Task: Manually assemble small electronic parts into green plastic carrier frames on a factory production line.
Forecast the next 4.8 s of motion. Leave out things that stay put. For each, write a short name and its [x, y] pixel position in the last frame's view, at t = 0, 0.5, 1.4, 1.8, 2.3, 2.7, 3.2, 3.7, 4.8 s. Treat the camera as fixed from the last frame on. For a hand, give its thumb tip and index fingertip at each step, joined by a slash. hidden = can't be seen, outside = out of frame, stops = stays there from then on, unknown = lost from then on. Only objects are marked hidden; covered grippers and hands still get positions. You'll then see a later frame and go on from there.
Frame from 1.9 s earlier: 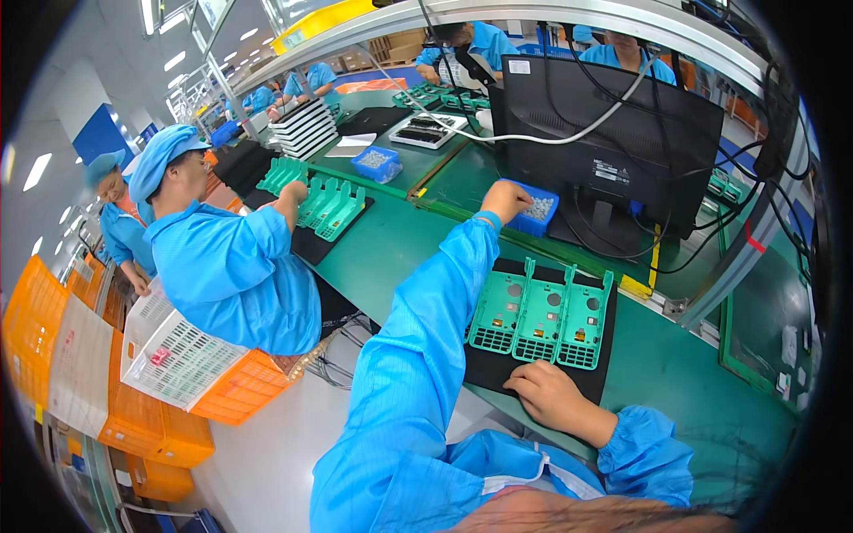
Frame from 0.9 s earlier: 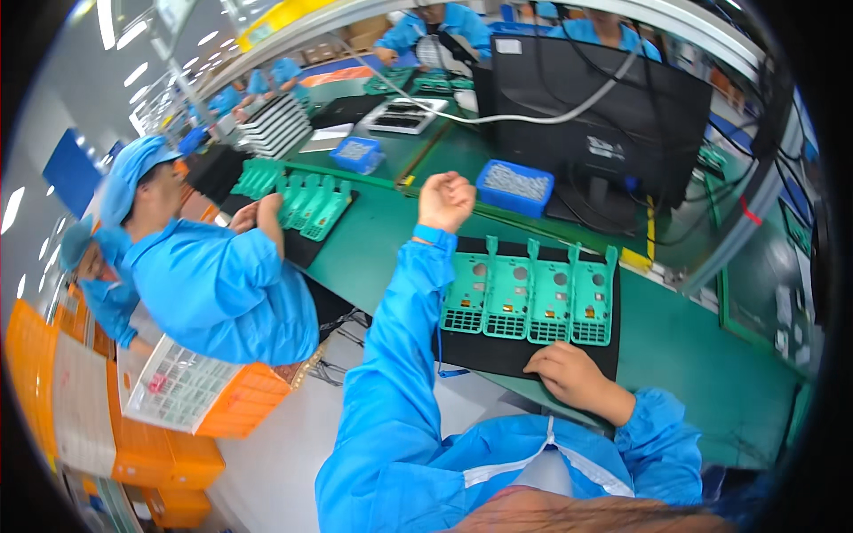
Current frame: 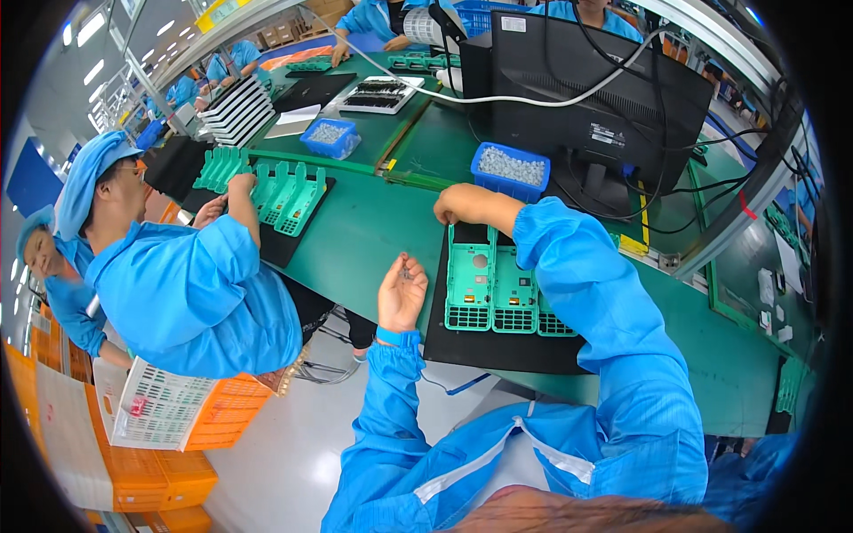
black mat with four green plastic frames: [517, 301] [517, 301] [517, 301] [517, 301] [517, 301] [517, 301] [517, 301] [517, 301] [589, 327]
handful of small translucent plastic parts: [405, 277] [413, 281] [443, 325] hidden hidden hidden hidden hidden hidden
left hand: [397, 259]/[404, 255] [408, 264]/[413, 261] [465, 309]/[472, 306] [464, 306]/[470, 304] [428, 284]/[431, 282] [437, 291]/[437, 288] [437, 292]/[437, 290] [426, 296]/[428, 291] [447, 340]/[447, 330]
right hand: [448, 220]/[443, 222] [470, 218]/[467, 215] [481, 313]/[471, 297] [482, 307]/[481, 298] [489, 275]/[494, 272] [494, 277]/[496, 271] [496, 280]/[488, 270] [474, 257]/[477, 254] [508, 337]/[517, 319]

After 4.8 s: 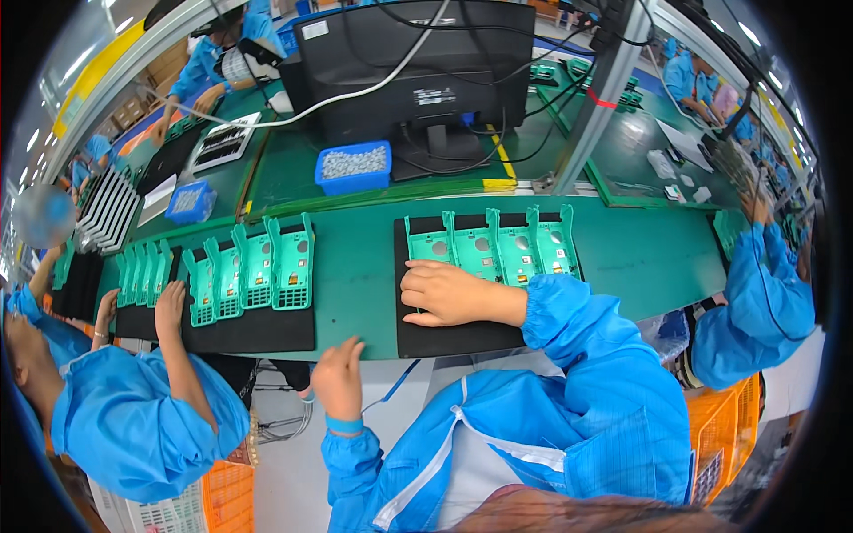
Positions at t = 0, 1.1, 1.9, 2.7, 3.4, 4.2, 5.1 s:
black mat with four green plastic frames: [486, 277] [650, 255] [676, 233] stops
black mat with four green plastic frames: [249, 285] [249, 285] [285, 286] [407, 275] [455, 268] stops
left hand: [358, 350]/[354, 341] [274, 352]/[270, 344] [310, 359]/[297, 346] [395, 366]/[394, 344] [477, 330]/[476, 317] [497, 269]/[516, 258] [524, 273]/[534, 270]
right hand: [412, 321]/[412, 301] [582, 273]/[585, 265] [363, 229]/[355, 216] [489, 216]/[473, 203] [509, 286]/[493, 260] [536, 269]/[530, 259] [543, 266]/[541, 259]

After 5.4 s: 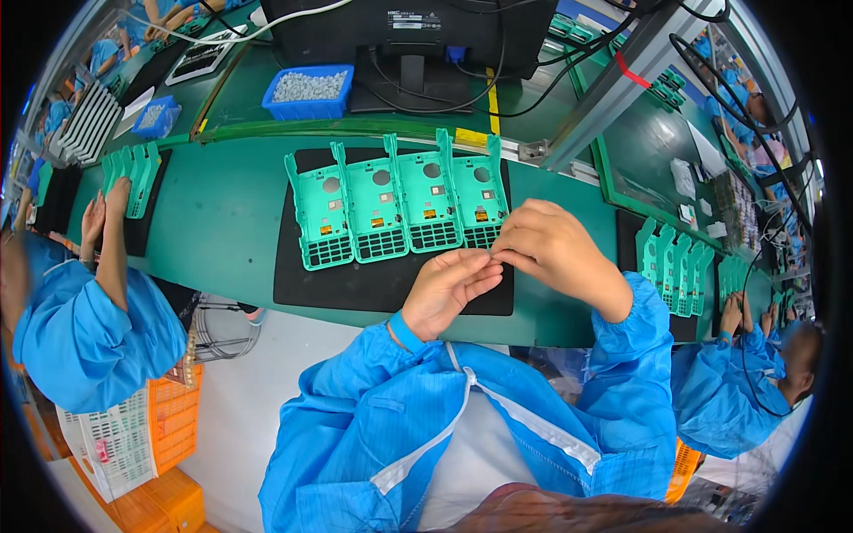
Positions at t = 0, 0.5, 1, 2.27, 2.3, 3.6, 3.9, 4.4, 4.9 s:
handful of small translucent plastic parts: [461, 281] [459, 267] [457, 268] [431, 282] [431, 282] [433, 283] [428, 284] [412, 287] [400, 285]
left hand: [477, 255]/[492, 254] [464, 246]/[488, 238] [460, 252]/[483, 237] [444, 257]/[452, 235] [444, 257]/[452, 235] [433, 268]/[445, 247] [426, 261]/[445, 241] [414, 263]/[427, 248] [399, 260]/[409, 241]
right hand: [505, 259]/[505, 250] [508, 194]/[512, 191] [498, 191]/[501, 186] [467, 258]/[465, 249] [467, 259]/[465, 250] [453, 189]/[453, 183] [454, 186]/[452, 182] [446, 186]/[444, 184] [422, 257]/[416, 248]

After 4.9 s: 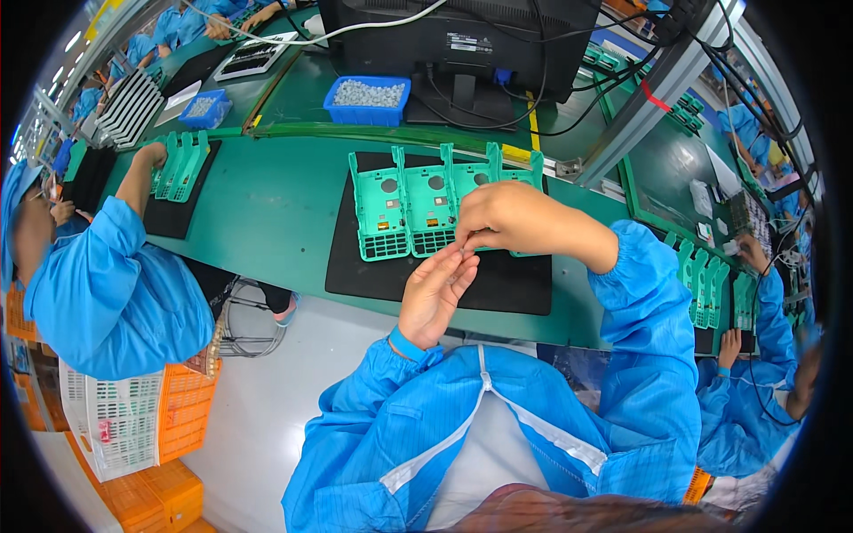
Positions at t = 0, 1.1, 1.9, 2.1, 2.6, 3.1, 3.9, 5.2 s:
handful of small translucent plastic parts: [449, 281] [439, 281] [436, 276] [437, 276] [436, 277] [425, 274] [416, 282] [409, 284]
left hand: [451, 258]/[459, 242] [445, 262]/[447, 249] [429, 263]/[451, 242] [431, 263]/[450, 242] [431, 262]/[447, 241] [402, 252]/[438, 237] [412, 257]/[428, 249] [401, 257]/[421, 251]
right hand: [476, 252]/[471, 244] [465, 257]/[464, 249] [459, 199]/[454, 192] [459, 199]/[454, 193] [453, 193]/[450, 195] [441, 216]/[435, 208] [427, 251]/[430, 245] [407, 202]/[407, 195]

